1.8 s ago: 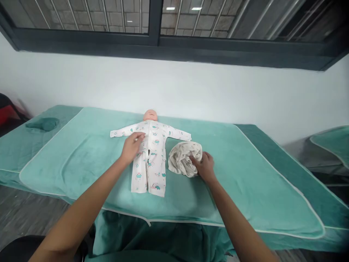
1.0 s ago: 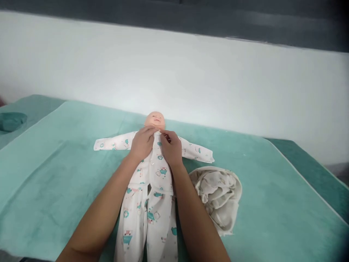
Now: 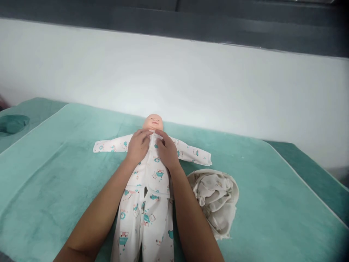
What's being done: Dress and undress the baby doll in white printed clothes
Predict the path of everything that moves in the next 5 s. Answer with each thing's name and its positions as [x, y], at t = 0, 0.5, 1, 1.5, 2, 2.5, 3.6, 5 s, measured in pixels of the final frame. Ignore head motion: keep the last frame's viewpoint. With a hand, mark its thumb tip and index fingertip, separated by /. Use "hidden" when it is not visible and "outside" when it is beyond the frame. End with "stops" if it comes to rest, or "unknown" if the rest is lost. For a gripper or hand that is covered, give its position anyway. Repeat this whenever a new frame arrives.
left hand: [148, 136]/[155, 133] [148, 136]/[156, 133] [146, 137]/[153, 135] [148, 146]/[152, 146] [151, 149]/[154, 147] [152, 152]/[156, 150] [150, 149]/[156, 149] [149, 164]/[151, 166]
right hand: [159, 140]/[155, 131] [159, 140]/[155, 131] [159, 140]/[157, 132] [156, 142]/[152, 138] [156, 141]/[150, 140] [157, 140]/[151, 140] [157, 139]/[151, 138] [150, 147]/[143, 145]

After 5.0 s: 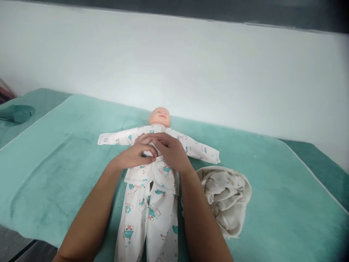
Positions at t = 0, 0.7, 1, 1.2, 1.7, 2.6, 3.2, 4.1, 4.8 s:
white printed baby shirt: [155, 155] [155, 156] [155, 155] [155, 156] [155, 155] [152, 149] stops
left hand: [155, 158]/[157, 161] [155, 162]/[156, 161] [155, 162]/[155, 160] [154, 162]/[153, 161] [156, 162]/[151, 161] [123, 143]/[126, 143] [131, 136]/[139, 129] [129, 132]/[133, 128] [132, 129]/[133, 133]
right hand: [156, 141]/[149, 138] [154, 149]/[145, 145] [154, 152]/[147, 146] [156, 163]/[146, 146] [155, 162]/[145, 145] [172, 149]/[171, 140] [188, 148]/[183, 140] [189, 140]/[181, 135] [136, 138]/[137, 134]

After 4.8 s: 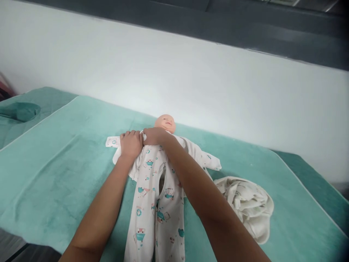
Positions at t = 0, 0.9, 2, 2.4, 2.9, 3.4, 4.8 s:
baby doll: [162, 155] [175, 160] [169, 160] [165, 159] [166, 158] [162, 154] [159, 158]
white printed baby shirt: [161, 153] [145, 158] [142, 157] [142, 163] [190, 172] [194, 175] hidden
left hand: [141, 134]/[140, 137] [134, 135]/[133, 139] [125, 133]/[130, 126] [145, 137]/[142, 140] [150, 136]/[152, 135] [193, 154]/[193, 152] [170, 146]/[169, 139]
right hand: [144, 142]/[144, 138] [168, 136]/[162, 133] [155, 140]/[152, 137] [160, 137]/[154, 134] [195, 159]/[191, 146] [201, 151]/[202, 142] unknown

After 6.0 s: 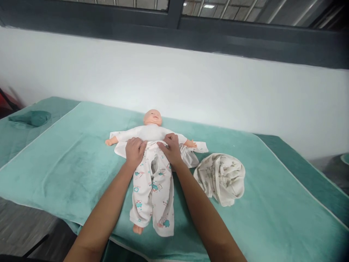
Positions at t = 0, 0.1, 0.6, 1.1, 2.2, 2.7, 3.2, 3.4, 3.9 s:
white printed baby pants: [153, 183] [152, 184] [152, 187] [152, 186] [151, 199] [154, 222] outside outside outside
left hand: [145, 141]/[141, 149] [143, 140]/[138, 150] [143, 166]/[138, 160] [141, 161]/[140, 157] [141, 193]/[137, 189] [146, 244]/[146, 216] outside outside unknown
right hand: [158, 142]/[162, 146] [161, 142]/[168, 150] [165, 169]/[168, 161] [167, 163]/[166, 163] [163, 197]/[168, 198] [162, 245]/[161, 227] outside unknown

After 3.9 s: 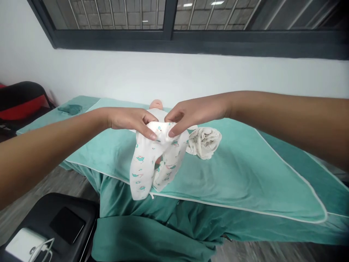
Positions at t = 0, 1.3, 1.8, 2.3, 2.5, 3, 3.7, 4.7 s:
baby doll: [156, 116] [156, 116] [156, 116] [156, 122] [156, 122] [144, 112] [118, 111] [118, 111]
white printed baby shirt: [174, 129] [174, 129] [174, 129] [174, 129] [174, 129] [174, 129] [174, 129] [159, 133]
white printed baby pants: [158, 153] [137, 146] [136, 142] [131, 140] [131, 140] [131, 140] [131, 140] [159, 125]
left hand: [152, 137]/[151, 133] [134, 131]/[135, 120] [143, 145]/[139, 147] [147, 130]/[150, 131] [153, 126]/[153, 126] [138, 113]/[138, 114] [114, 119]/[117, 111] [150, 122]/[151, 120]

